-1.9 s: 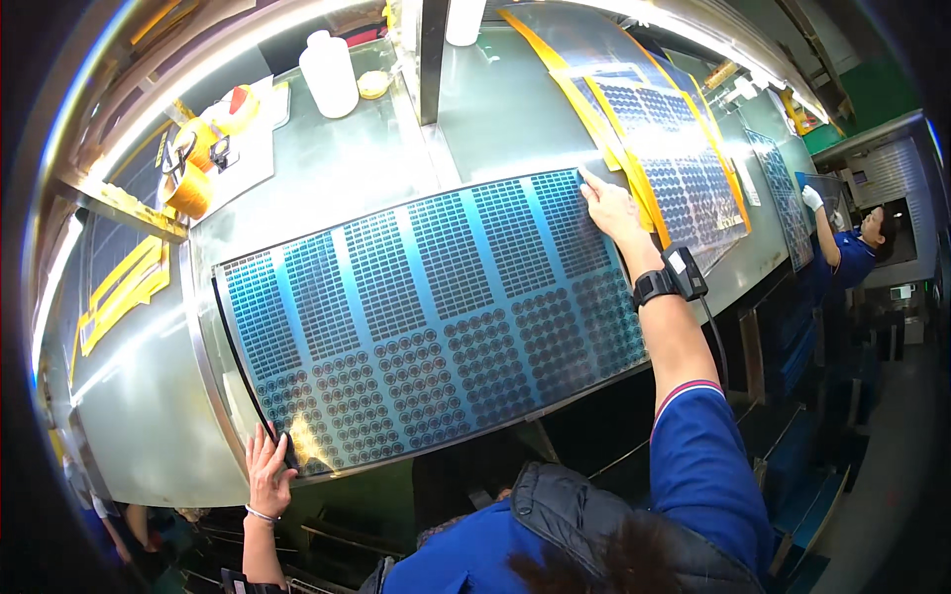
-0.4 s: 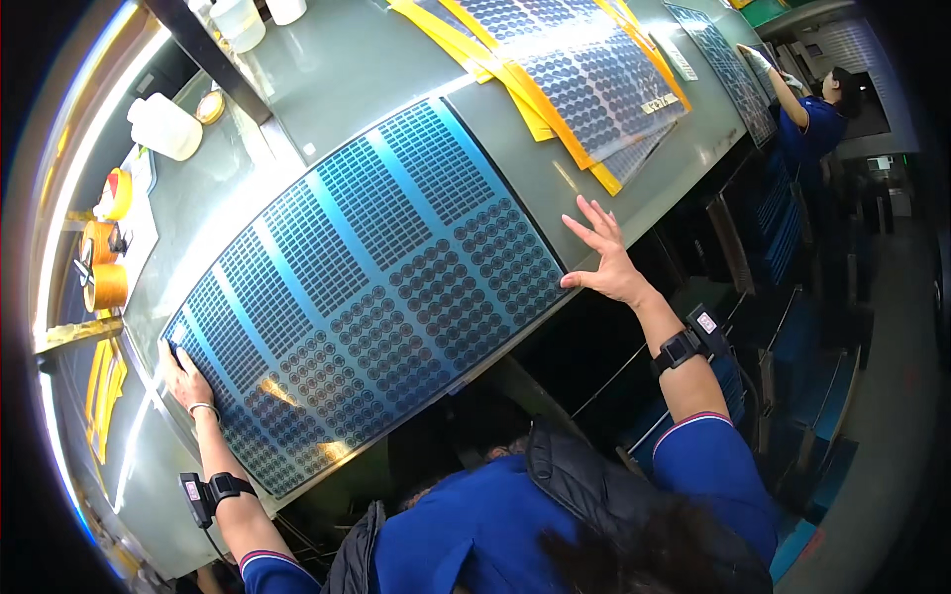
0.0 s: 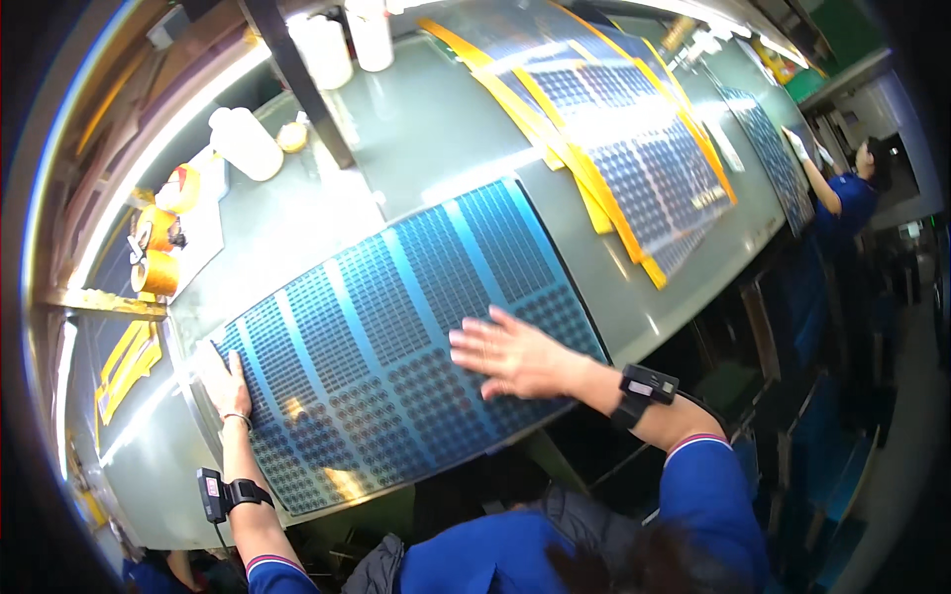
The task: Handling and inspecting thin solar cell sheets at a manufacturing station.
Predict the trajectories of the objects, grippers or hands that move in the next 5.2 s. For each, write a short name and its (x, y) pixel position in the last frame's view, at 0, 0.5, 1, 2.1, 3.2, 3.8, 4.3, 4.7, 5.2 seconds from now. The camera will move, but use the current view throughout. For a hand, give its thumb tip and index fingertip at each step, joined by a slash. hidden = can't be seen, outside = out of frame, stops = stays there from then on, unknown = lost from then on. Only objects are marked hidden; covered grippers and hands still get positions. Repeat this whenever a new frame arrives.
blue patterned solar cell sheet: (409, 353) (372, 370) (381, 419) hidden hidden hidden hidden hidden hidden
black copper-edged panel: hidden hidden hidden hidden (102, 414) (208, 501) (207, 487) (195, 497) (195, 497)
transparent film sheet: hidden hidden hidden hidden (88, 450) (193, 543) (198, 508) hidden hidden
left hand: (230, 355)/(205, 341) (280, 457)/(245, 452) (293, 521)/(279, 504) (158, 509)/(149, 496) (151, 519)/(147, 508) (250, 552)/(254, 548) (267, 542)/(274, 547) (310, 470)/(284, 449) (329, 436)/(309, 415)
right hand: (489, 386)/(470, 345) (569, 309)/(579, 264) (594, 387)/(566, 385) unknown

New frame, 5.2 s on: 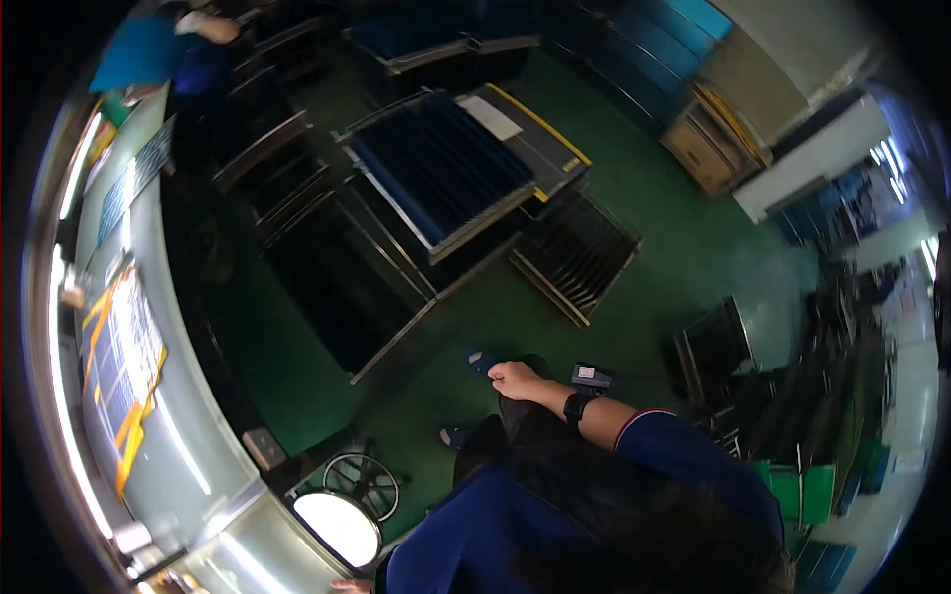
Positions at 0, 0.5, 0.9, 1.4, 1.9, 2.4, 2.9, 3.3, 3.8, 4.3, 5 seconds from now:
black copper-edged panel: hidden hidden (584, 242) (607, 219) (463, 37) (228, 523) (295, 577) (301, 577) (295, 591) (288, 579) (299, 581)
left hand: (330, 576)/(317, 587) (405, 459)/(392, 461) (408, 481)/(405, 489) (435, 525)/(437, 531) (406, 551)/(397, 550) outside outside (486, 593)/outside outside outside outside
right hand: (491, 380)/(488, 373) (577, 259)/(577, 257) (572, 254)/(580, 258) (635, 225)/(640, 228) (519, 73)/(524, 57) (249, 468)/(251, 482) (308, 548)/(315, 550) (322, 555)/(342, 551) (325, 570)/(346, 570) (329, 558)/(347, 559) (317, 565)/(331, 565)

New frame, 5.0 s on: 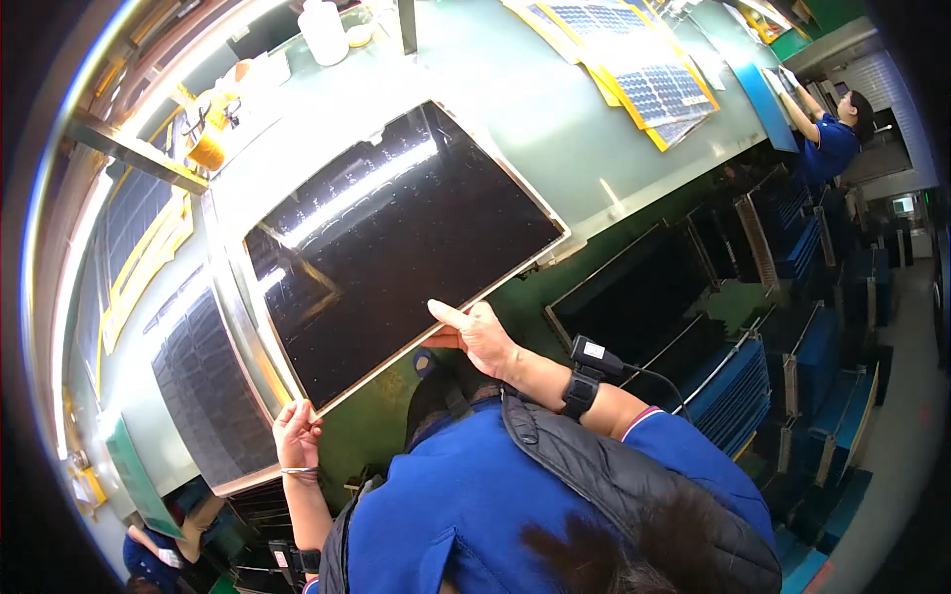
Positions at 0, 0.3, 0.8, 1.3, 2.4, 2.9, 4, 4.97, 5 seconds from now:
black copper-edged panel: (398, 252) (395, 264) (372, 213) (390, 205) stops
transparent film sheet: (212, 389) (212, 389) (212, 389) (212, 389) (212, 389) (211, 401) (89, 367) (336, 333) (335, 333)
left hand: (301, 403)/(303, 401) (263, 372)/(255, 357) (281, 261)/(279, 273) (307, 438)/(267, 427) (307, 460)/(298, 444) (312, 460)/(298, 443) (255, 380)/(236, 369) (303, 463)/(295, 451) (302, 464)/(294, 453)
right hand: (435, 301)/(433, 320) (441, 303)/(438, 316) (446, 271)/(439, 222) (349, 281)/(330, 256) (254, 358)/(234, 354) (255, 359)/(233, 354) (114, 399)/(104, 412) (488, 295)/(480, 302) (484, 300)/(476, 302)

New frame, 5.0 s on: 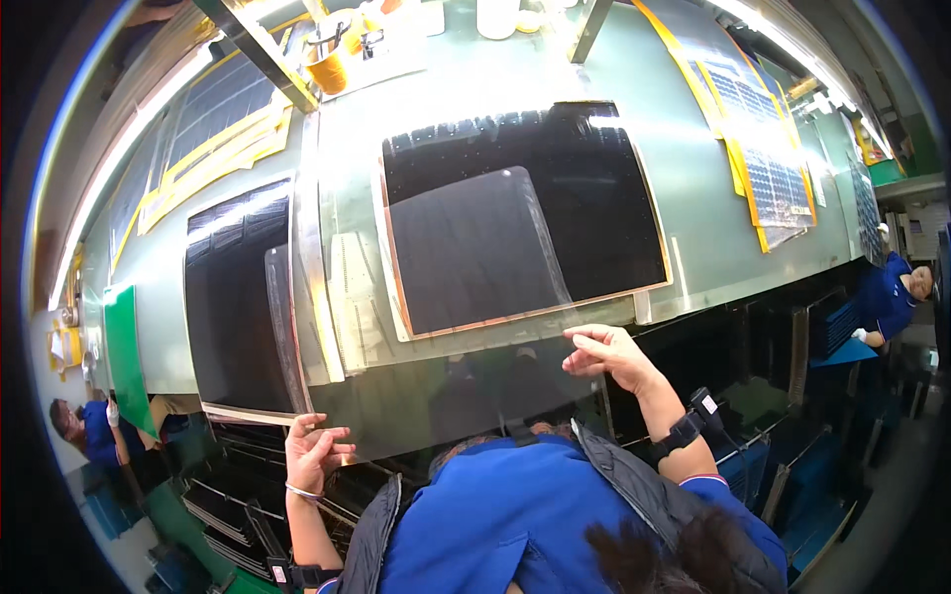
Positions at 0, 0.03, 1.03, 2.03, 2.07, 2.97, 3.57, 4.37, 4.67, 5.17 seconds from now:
black copper-edged panel: (520, 220) (520, 220) (520, 220) (520, 220) (520, 220) (520, 220) (520, 220) (520, 220) (526, 250) hidden
transparent film sheet: (423, 319) (423, 320) (509, 225) (525, 213) (525, 209) (519, 206) (523, 211) (537, 251) (526, 250) hidden
left hand: (330, 431)/(322, 415) (328, 432)/(321, 416) (412, 333)/(411, 278) (405, 350)/(404, 289) (405, 349)/(404, 287) (408, 345)/(401, 301) (396, 156)/(380, 134) (404, 214)/(376, 181) (400, 390)/(416, 361) (273, 222)/(254, 230)
right hand: (584, 334)/(569, 336) (579, 338)/(567, 335) (663, 227)/(662, 211) (617, 128)/(618, 117) (617, 123)/(618, 107) (607, 119)/(611, 105) (612, 216)/(624, 150) (597, 238)/(594, 199) (655, 268)/(674, 231) (779, 303)/(802, 286)

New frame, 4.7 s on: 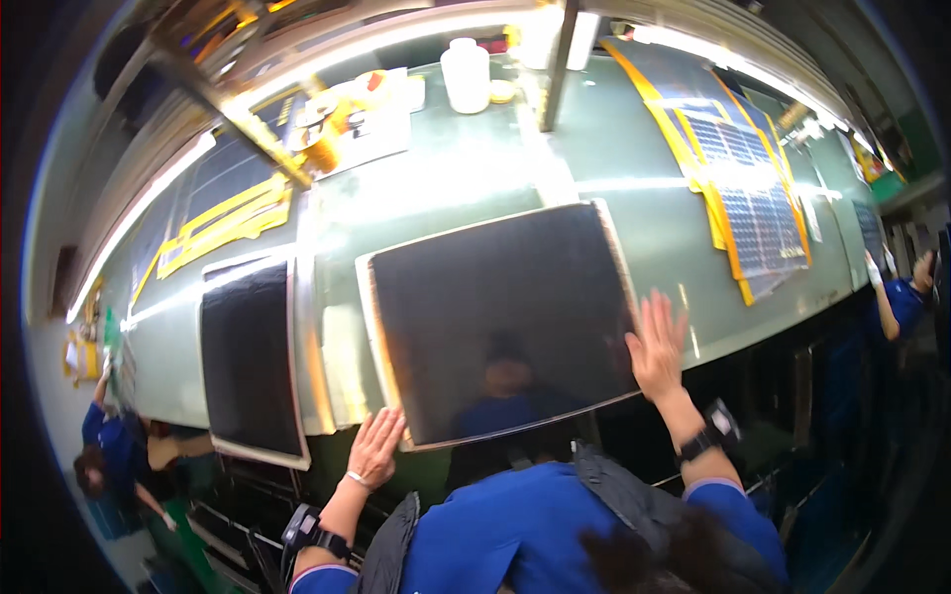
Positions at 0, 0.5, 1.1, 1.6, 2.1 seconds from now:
black copper-edged panel: hidden hidden (471, 314) (462, 332) (462, 332)
dark film-covered copper-edged panel: hidden hidden (266, 377) (194, 393) (312, 357)
left hand: (387, 443)/(402, 419) (258, 324)/(246, 327) (378, 464)/(326, 427) (158, 505)/(156, 494) (251, 424)/(243, 422)
right hand: (630, 337)/(650, 300) (750, 372)/(778, 351) (493, 337)/(491, 308) (378, 391)/(373, 370) (377, 389)/(379, 384)

